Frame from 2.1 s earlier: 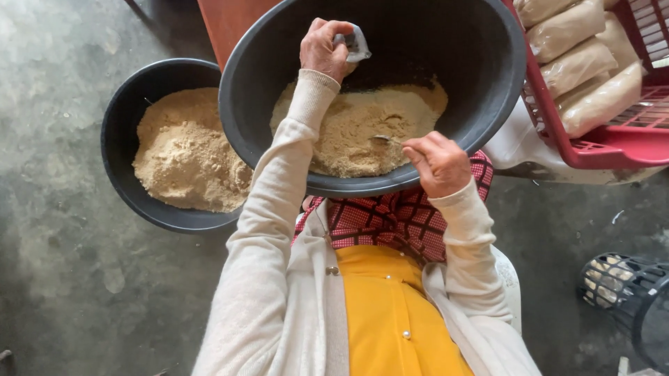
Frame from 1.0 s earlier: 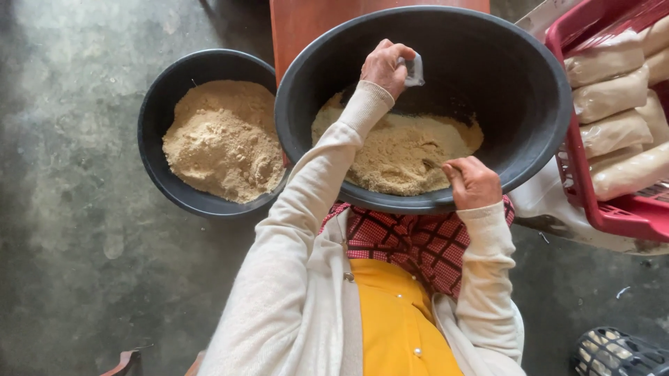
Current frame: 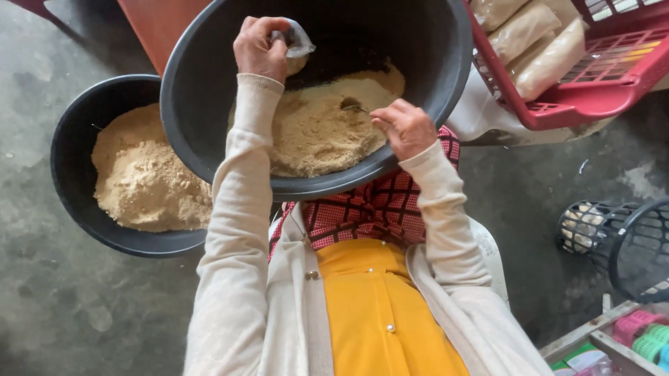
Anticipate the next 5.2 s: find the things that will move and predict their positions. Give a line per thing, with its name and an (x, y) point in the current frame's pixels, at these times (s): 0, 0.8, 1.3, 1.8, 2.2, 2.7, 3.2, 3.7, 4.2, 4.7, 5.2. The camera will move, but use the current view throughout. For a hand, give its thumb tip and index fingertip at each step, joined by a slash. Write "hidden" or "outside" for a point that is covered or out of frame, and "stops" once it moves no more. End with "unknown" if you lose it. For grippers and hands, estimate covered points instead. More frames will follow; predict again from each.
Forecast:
metal spoon: (365, 111) (387, 96) (370, 120) (355, 96) (357, 116) (362, 120) (362, 124) (357, 79) (357, 95) (337, 38) (300, 48)
left hand: (276, 36)/(288, 26) (277, 37)/(289, 26) (284, 38)/(296, 30) (278, 38)/(290, 29) (278, 40)/(289, 30) (279, 38)/(286, 30) (285, 36)/(292, 27) (278, 41)/(291, 24) (280, 40)/(292, 27) (286, 47)/(295, 26) (281, 39)/(287, 22)
right hand: (372, 120)/(373, 114) (393, 89)/(396, 91) (372, 124)/(376, 122) (363, 101)/(364, 95) (368, 112)/(367, 111) (380, 118)/(377, 119) (378, 124)/(374, 123) (369, 74)/(367, 75) (377, 77)/(375, 82) (364, 21)/(360, 28) (308, 47)/(307, 43)

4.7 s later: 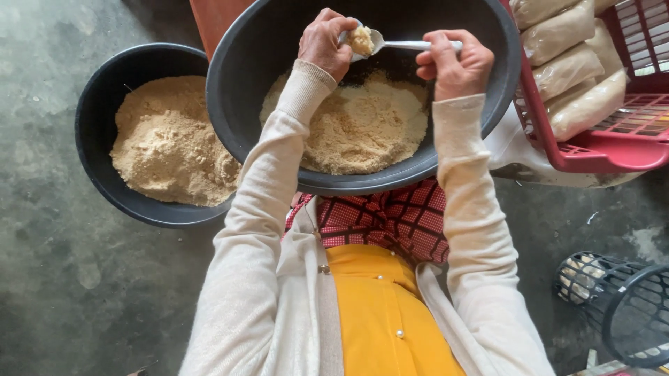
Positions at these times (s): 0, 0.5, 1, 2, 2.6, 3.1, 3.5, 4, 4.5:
metal spoon: (401, 44) (363, 47) (352, 61) (353, 58) (353, 59) (352, 59) (352, 59) (354, 62) hidden
right hand: (433, 32)/(426, 38) (371, 47)/(370, 43) (354, 63)/(359, 62) (364, 58)/(360, 57) (351, 69)/(355, 66) (361, 57)/(361, 61) stops

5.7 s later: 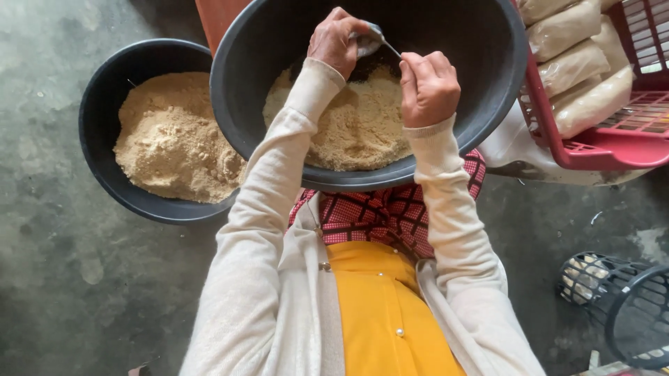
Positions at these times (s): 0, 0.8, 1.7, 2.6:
metal spoon: (389, 46) (376, 103) (410, 49) (359, 56)
left hand: (358, 36)/(370, 29) (346, 35)/(360, 26) (346, 42)/(360, 33) (344, 37)/(360, 23)
right hand: (405, 62)/(405, 55) (391, 95)/(390, 96) (447, 36)/(439, 40) (363, 56)/(364, 53)

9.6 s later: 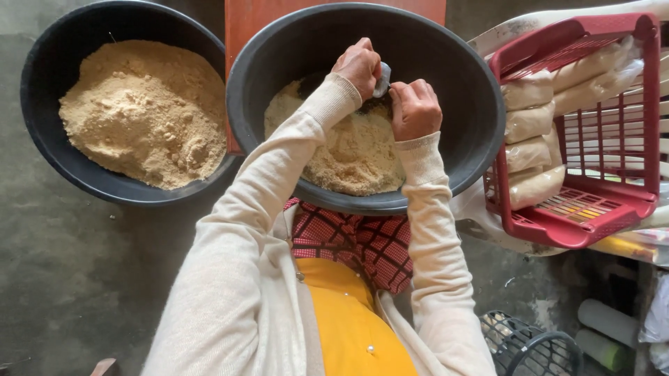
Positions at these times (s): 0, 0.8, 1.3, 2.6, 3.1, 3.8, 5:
metal spoon: (388, 87) hidden hidden (397, 93) (435, 115) (451, 134) (403, 172)
left hand: (374, 75)/(374, 80) (379, 88)/(382, 80) (377, 79)/(384, 75) (376, 89)/(387, 79) (371, 77)/(380, 74) stops
right hand: (393, 88)/(393, 89) (380, 91)/(379, 92) (383, 91)/(381, 94) (411, 102)/(410, 101) (469, 129)/(464, 125) (464, 135)/(463, 136) (416, 183)/(416, 180)

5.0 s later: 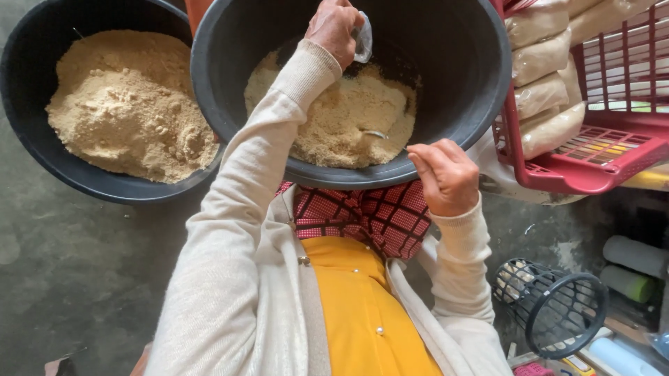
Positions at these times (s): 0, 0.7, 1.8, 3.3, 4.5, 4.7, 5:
metal spoon: (393, 142) (385, 147) (398, 44) (359, 53) (358, 51) (367, 38) (364, 48)
left hand: (347, 36)/(358, 28) (343, 40)/(365, 34) (356, 38)/(368, 27) (344, 30)/(366, 17) stops
right hand: (408, 153)/(408, 149) (407, 138)/(404, 138) (428, 37)/(420, 41) (373, 48)/(370, 50) (366, 48)/(365, 52) (373, 43)/(373, 43) (369, 46)/(369, 48)

